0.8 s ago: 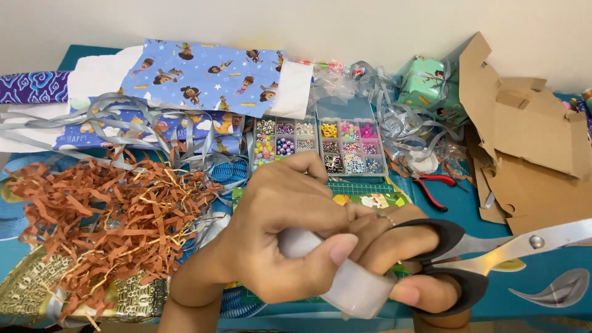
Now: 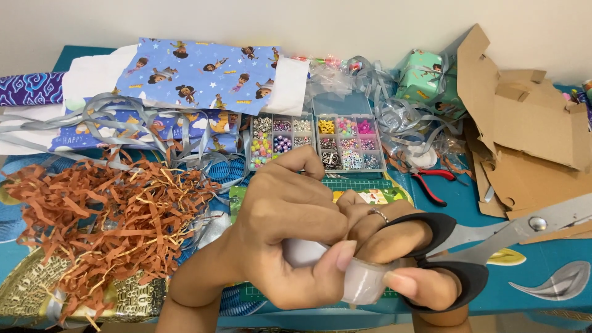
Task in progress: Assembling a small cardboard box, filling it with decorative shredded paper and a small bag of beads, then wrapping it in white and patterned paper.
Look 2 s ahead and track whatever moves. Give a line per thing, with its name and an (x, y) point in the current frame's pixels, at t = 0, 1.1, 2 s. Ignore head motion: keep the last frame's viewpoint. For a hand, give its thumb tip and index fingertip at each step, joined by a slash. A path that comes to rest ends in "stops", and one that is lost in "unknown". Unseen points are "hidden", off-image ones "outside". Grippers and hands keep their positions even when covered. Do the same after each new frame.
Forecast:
black-handled scissors: (507, 236) (461, 174) (475, 197)
roll of clear tape: (352, 276) (345, 232) (344, 225)
left hand: (350, 245)/(321, 253) (346, 196)/(333, 212) (339, 185)/(341, 203)
right hand: (405, 281)/(369, 279) (386, 222)/(349, 240) (371, 237)/(332, 244)

